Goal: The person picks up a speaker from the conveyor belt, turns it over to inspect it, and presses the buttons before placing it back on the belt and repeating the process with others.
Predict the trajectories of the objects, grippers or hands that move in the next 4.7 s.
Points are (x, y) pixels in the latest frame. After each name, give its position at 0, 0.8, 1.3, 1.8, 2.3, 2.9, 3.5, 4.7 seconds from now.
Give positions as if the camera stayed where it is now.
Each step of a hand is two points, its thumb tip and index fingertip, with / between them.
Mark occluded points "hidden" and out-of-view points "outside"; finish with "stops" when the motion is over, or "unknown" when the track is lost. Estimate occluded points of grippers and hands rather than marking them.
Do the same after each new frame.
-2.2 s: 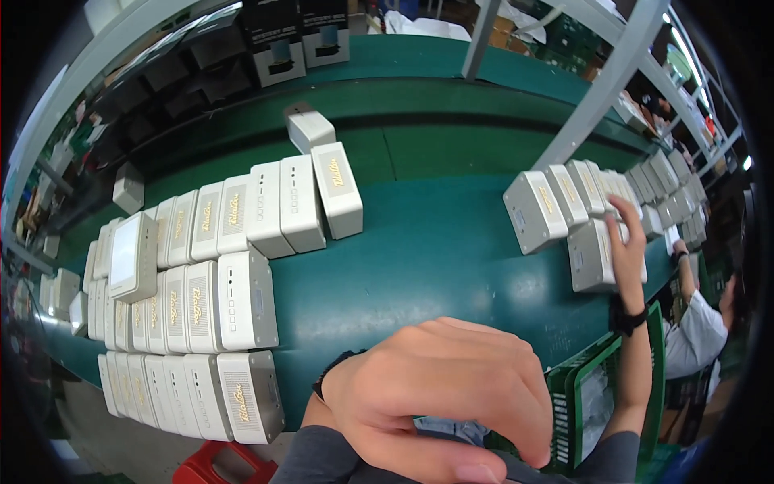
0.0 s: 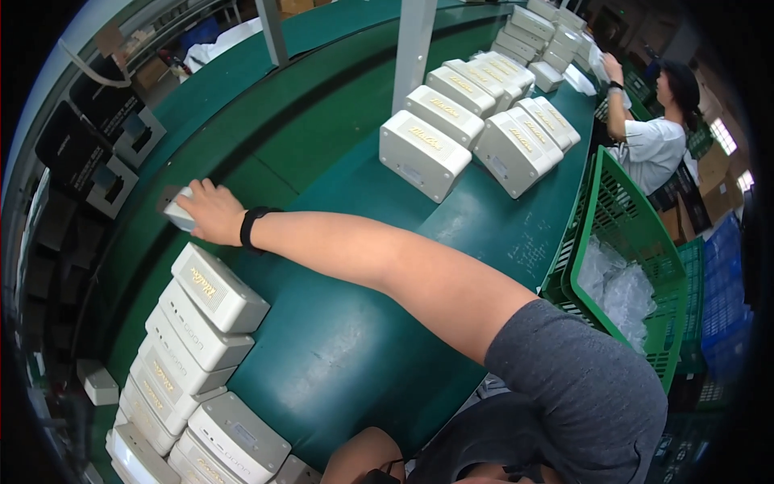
white speaker with gold logo: (185, 208) (196, 202) (277, 255) (512, 239) (565, 300) (558, 260) (498, 242) outside
right hand: (196, 230)/(175, 202) (204, 209)/(201, 184) (357, 161)/(334, 173) (478, 211)/(442, 216) (507, 217)/(454, 235) (546, 208)/(476, 217) (487, 318)/(513, 205) (555, 247)/(498, 221)

